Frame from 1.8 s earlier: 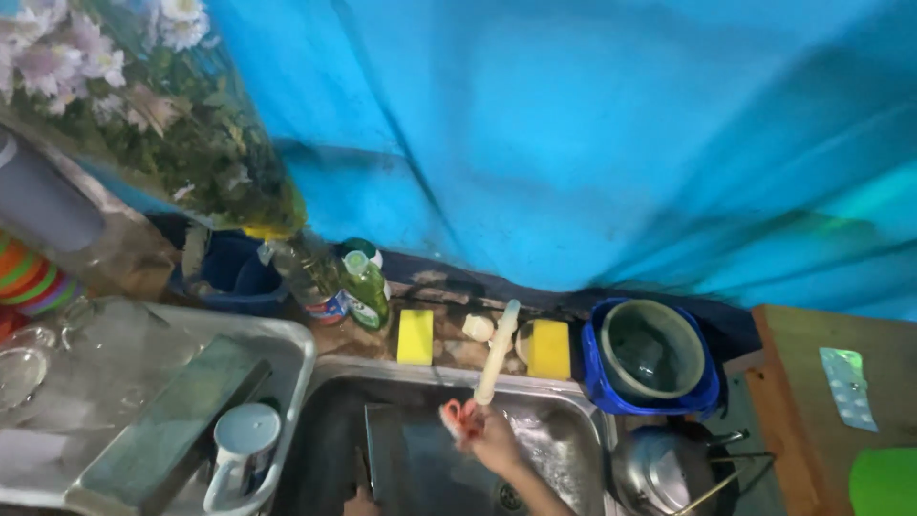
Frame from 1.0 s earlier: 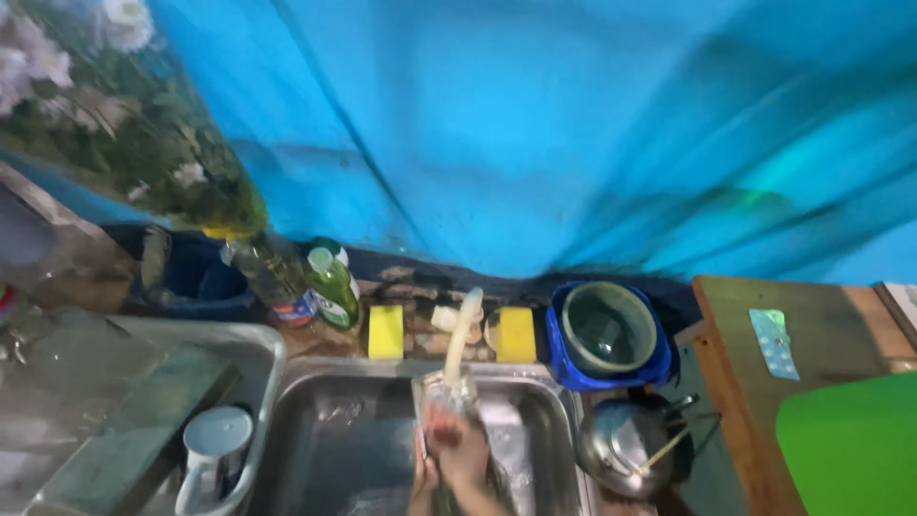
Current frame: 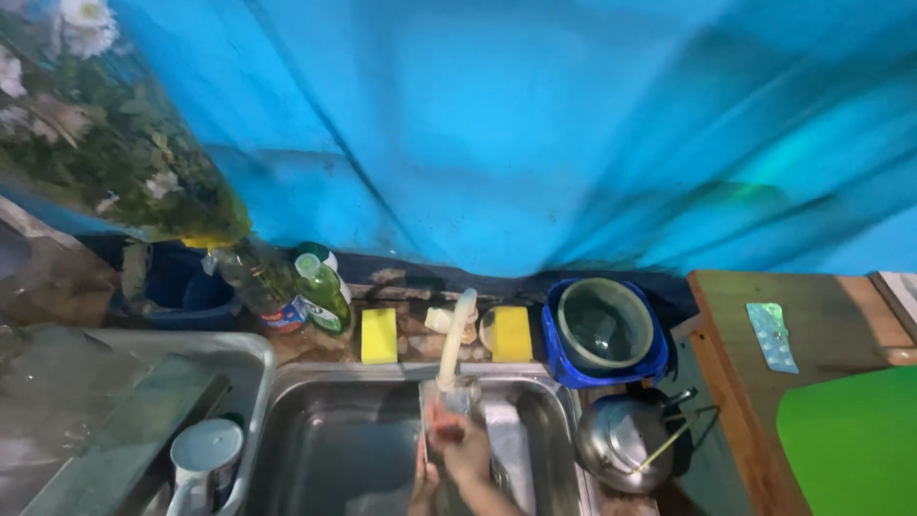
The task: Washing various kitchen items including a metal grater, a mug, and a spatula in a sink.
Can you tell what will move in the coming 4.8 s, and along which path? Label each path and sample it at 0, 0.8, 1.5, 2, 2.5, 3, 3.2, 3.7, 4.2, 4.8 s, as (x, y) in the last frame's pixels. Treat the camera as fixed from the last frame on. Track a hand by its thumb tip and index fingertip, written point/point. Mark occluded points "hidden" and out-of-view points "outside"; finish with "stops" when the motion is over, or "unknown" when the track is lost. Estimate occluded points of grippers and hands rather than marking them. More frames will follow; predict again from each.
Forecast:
rectangular ribbed metal tray (grater): (453, 437) (449, 421) (422, 404) (425, 397) (408, 395) (399, 432) (369, 437) (391, 416) (409, 421) (405, 432)
small red scrub brush: (438, 427) (431, 412) (425, 449) hidden hidden hidden (402, 471) (420, 439) (425, 396) (421, 402)
left hand: (427, 457)/(428, 416) (411, 425)/(416, 402) (399, 404)/(389, 383) (403, 404)/(386, 377) (403, 409)/(377, 378) (400, 471)/(364, 408) (383, 481)/(363, 416) (415, 457)/(384, 407) (420, 468)/(398, 414) (411, 486)/(390, 426)
right hand: (432, 438)/(435, 427) (429, 434)/(433, 426) (432, 460)/(426, 450) (436, 473)/(433, 454) (455, 466)/(437, 456) (396, 450)/(391, 440) (399, 438)/(393, 438) (437, 454)/(423, 449) (433, 410)/(422, 405) (441, 418)/(424, 411)

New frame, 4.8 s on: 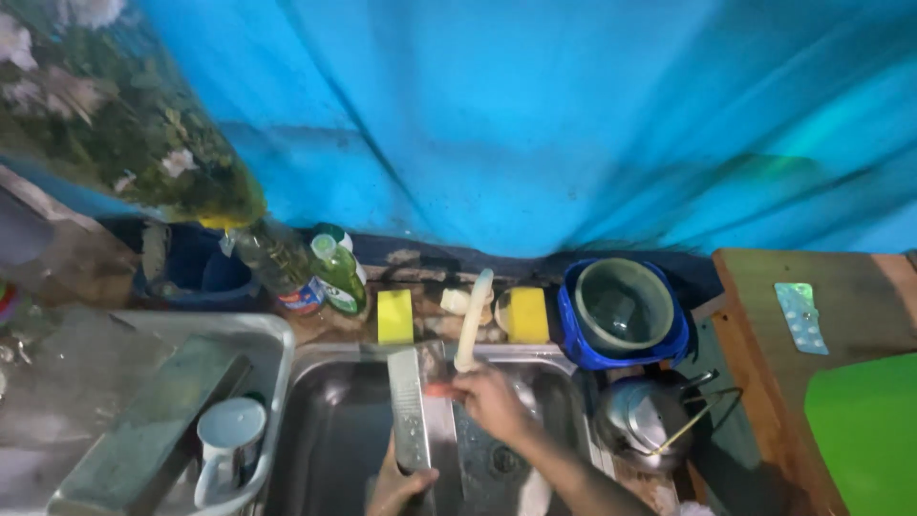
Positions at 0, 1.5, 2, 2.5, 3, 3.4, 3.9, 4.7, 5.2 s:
rectangular ribbed metal tray (grater): (426, 419) (441, 428) (423, 405) (423, 387) (423, 366) (415, 365) (421, 369) (426, 359) (419, 353)
small red scrub brush: (443, 390) (451, 371) (443, 391) (457, 431) (454, 398) (471, 408) (449, 372) (473, 402) (467, 406)
left hand: (433, 472)/(411, 412) (441, 488)/(426, 424) (435, 461)/(413, 404) (438, 439)/(413, 383) (445, 423)/(419, 371) (444, 419)/(418, 368) (451, 429)/(425, 371) (457, 423)/(431, 367) (450, 420)/(423, 362)
right hand: (463, 405)/(446, 399) (464, 383)/(445, 371) (467, 414)/(452, 407) (476, 423)/(457, 413) (492, 409)/(476, 401) (492, 412)/(464, 403) (476, 392)/(459, 382) (487, 419)/(473, 404) (483, 427)/(476, 419)

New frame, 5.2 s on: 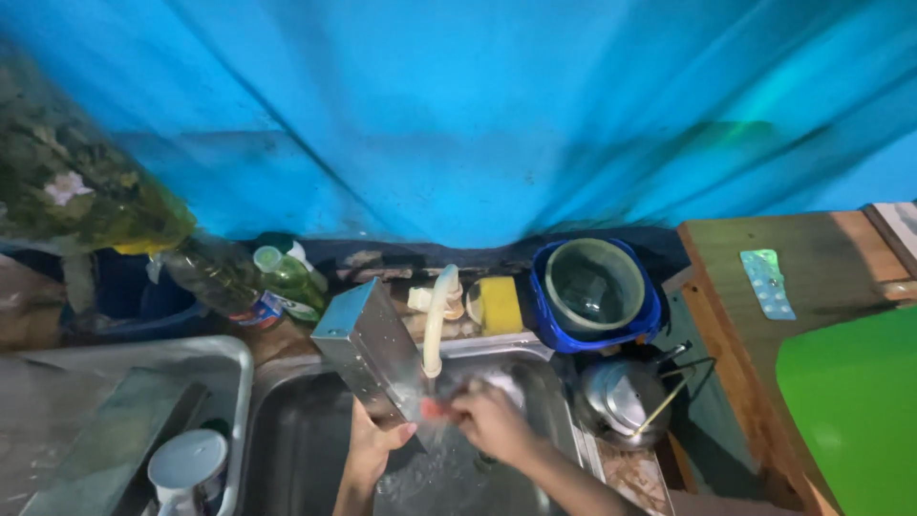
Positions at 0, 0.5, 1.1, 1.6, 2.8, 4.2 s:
rectangular ribbed metal tray (grater): (380, 363) (376, 368) (372, 368) (364, 374) (394, 428) (410, 416)
small red scrub brush: (436, 411) (435, 427) (437, 433) (410, 445) (477, 372) (431, 390)
left hand: (417, 428)/(386, 371) (415, 432)/(391, 376) (402, 435)/(379, 385) (391, 443)/(372, 391) (341, 482)/(320, 416) (333, 462)/(330, 423)
right hand: (453, 430)/(445, 423) (444, 434)/(431, 422) (450, 439)/(441, 433) (420, 447)/(404, 437) (464, 370)/(468, 352) (447, 397)/(436, 388)

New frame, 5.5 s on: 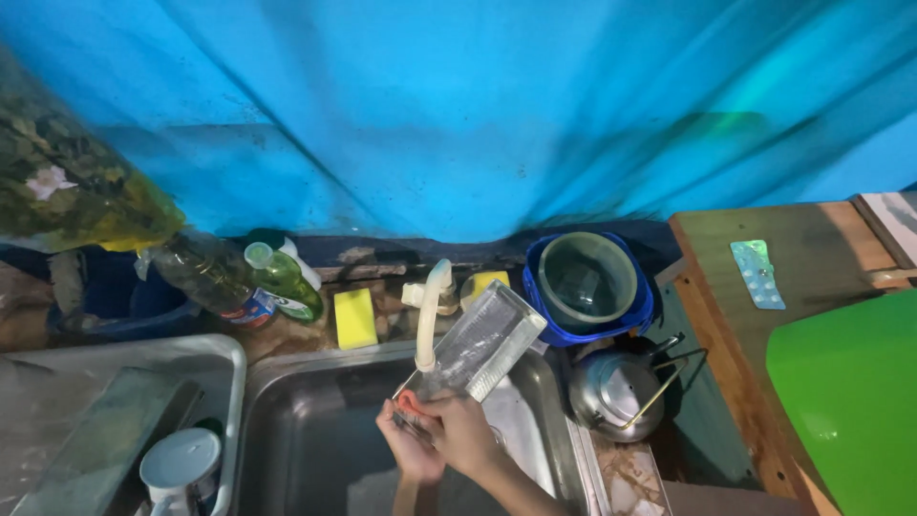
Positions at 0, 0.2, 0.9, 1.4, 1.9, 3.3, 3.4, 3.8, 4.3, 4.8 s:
small red scrub brush: (410, 406) (414, 399) (420, 415) (414, 407) (420, 417) (418, 410) (425, 419) (422, 422) (410, 404) (409, 399)
left hand: (386, 401)/(409, 391) (387, 396)/(417, 384) (384, 394)/(408, 379) (388, 394)/(412, 377) (389, 394)/(410, 378) (380, 392)/(404, 377) (381, 391)/(402, 376) (380, 388)/(388, 376) (379, 396)/(395, 382) (380, 388)/(406, 373)
right hand: (424, 418)/(416, 403) (430, 415)/(426, 408) (424, 421)/(412, 409) (426, 422)/(420, 416) (430, 435)/(421, 424) (428, 412)/(418, 415) (431, 421)/(423, 423) (424, 424)/(430, 425) (426, 415)/(423, 414) (422, 408)/(416, 399)

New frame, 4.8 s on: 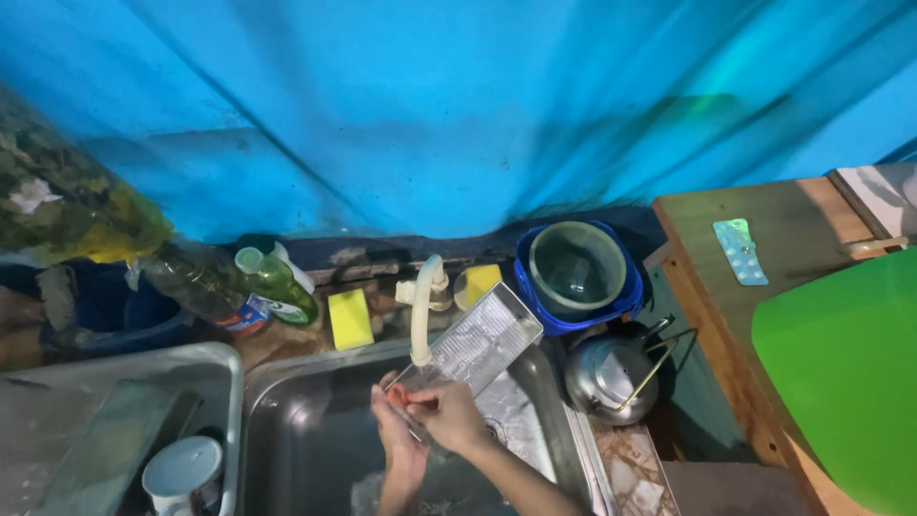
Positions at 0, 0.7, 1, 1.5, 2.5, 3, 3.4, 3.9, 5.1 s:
rectangular ribbed metal tray (grater): (466, 355) (469, 365) (461, 365) (453, 373) (381, 431) (385, 422) (426, 391) (452, 380) (463, 380)
small red scrub brush: (401, 398) (416, 412) (413, 421) (417, 439) (458, 445) (468, 412) hidden hidden (505, 405)
left hand: (373, 390)/(398, 373) (378, 385)/(401, 374) (371, 394)/(390, 379) (367, 401)/(385, 387) (324, 427)/(316, 427) (283, 441)/(324, 427) (326, 415)/(369, 404) (402, 387)/(376, 380) (424, 398)/(420, 396)
right hand: (415, 406)/(408, 398) (418, 408)/(423, 408) (411, 431)/(420, 427) (419, 437)/(420, 438) (455, 441)/(456, 443) (464, 376)/(455, 375) (487, 373)/(497, 349) (497, 369)/(516, 349) (500, 347)/(536, 323)

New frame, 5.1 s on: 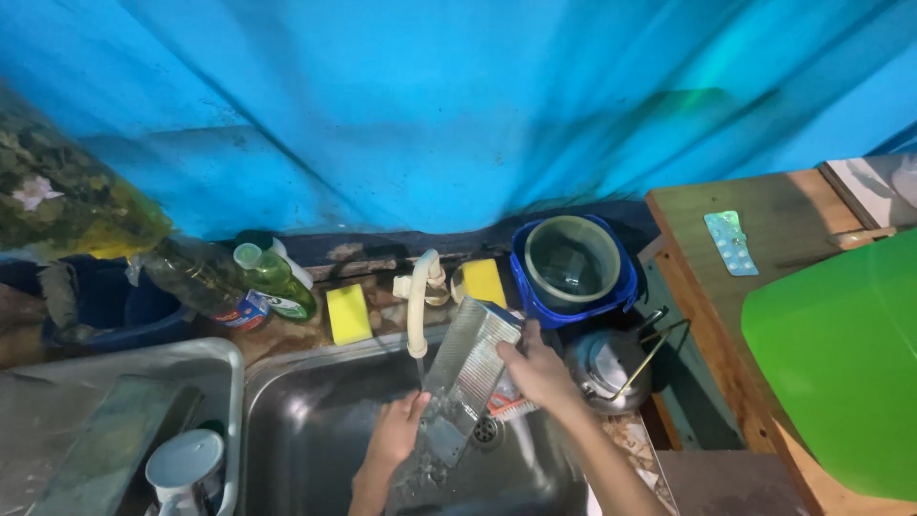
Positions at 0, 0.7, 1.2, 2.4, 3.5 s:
rectangular ribbed metal tray (grater): (464, 378) (418, 397) (369, 405) (341, 434) (393, 411)
small red scrub brush: (506, 403) (480, 416) hidden hidden hidden
left hand: (425, 397)/(422, 395) (363, 427)/(356, 403) (322, 461)/(290, 423) (287, 452)/(258, 434) (312, 446)/(335, 439)
right hand: (501, 345)/(536, 322) (490, 358)/(481, 381) (434, 356)/(448, 363) (406, 382)/(412, 380) (463, 360)/(468, 359)

